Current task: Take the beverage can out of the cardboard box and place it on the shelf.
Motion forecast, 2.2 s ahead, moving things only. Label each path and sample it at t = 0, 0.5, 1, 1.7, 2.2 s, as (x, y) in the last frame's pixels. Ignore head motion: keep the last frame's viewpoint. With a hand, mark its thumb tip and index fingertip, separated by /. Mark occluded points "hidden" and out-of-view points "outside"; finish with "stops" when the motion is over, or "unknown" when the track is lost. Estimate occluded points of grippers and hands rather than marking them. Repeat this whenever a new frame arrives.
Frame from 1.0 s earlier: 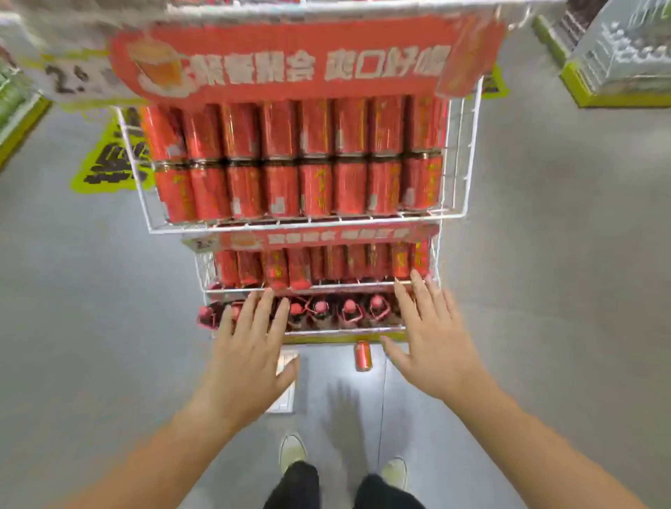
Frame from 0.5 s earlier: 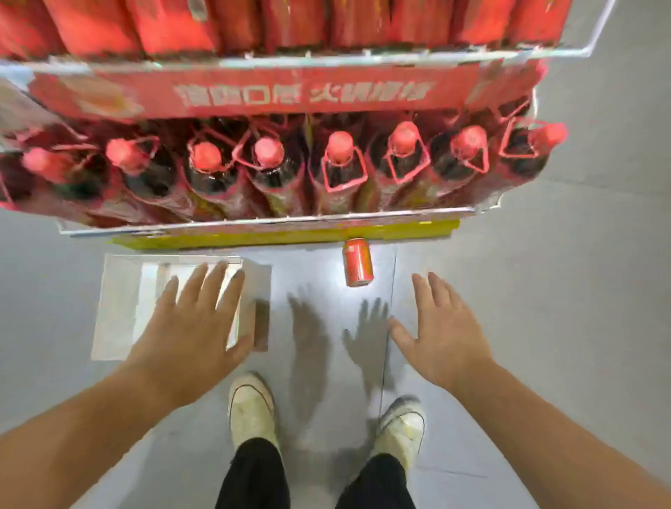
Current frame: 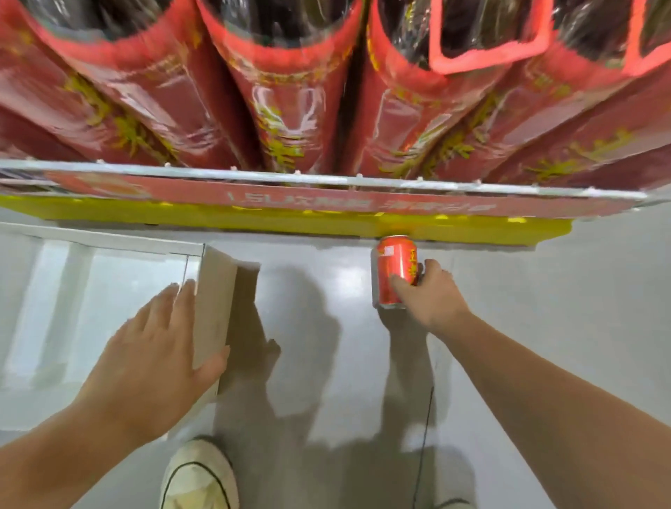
red beverage can: (396, 271) (501, 285) hidden hidden hidden
left hand: (222, 347)/(190, 289) (206, 380)/(151, 258) unknown
right hand: (389, 276)/(412, 271) (416, 302)/(447, 296) unknown

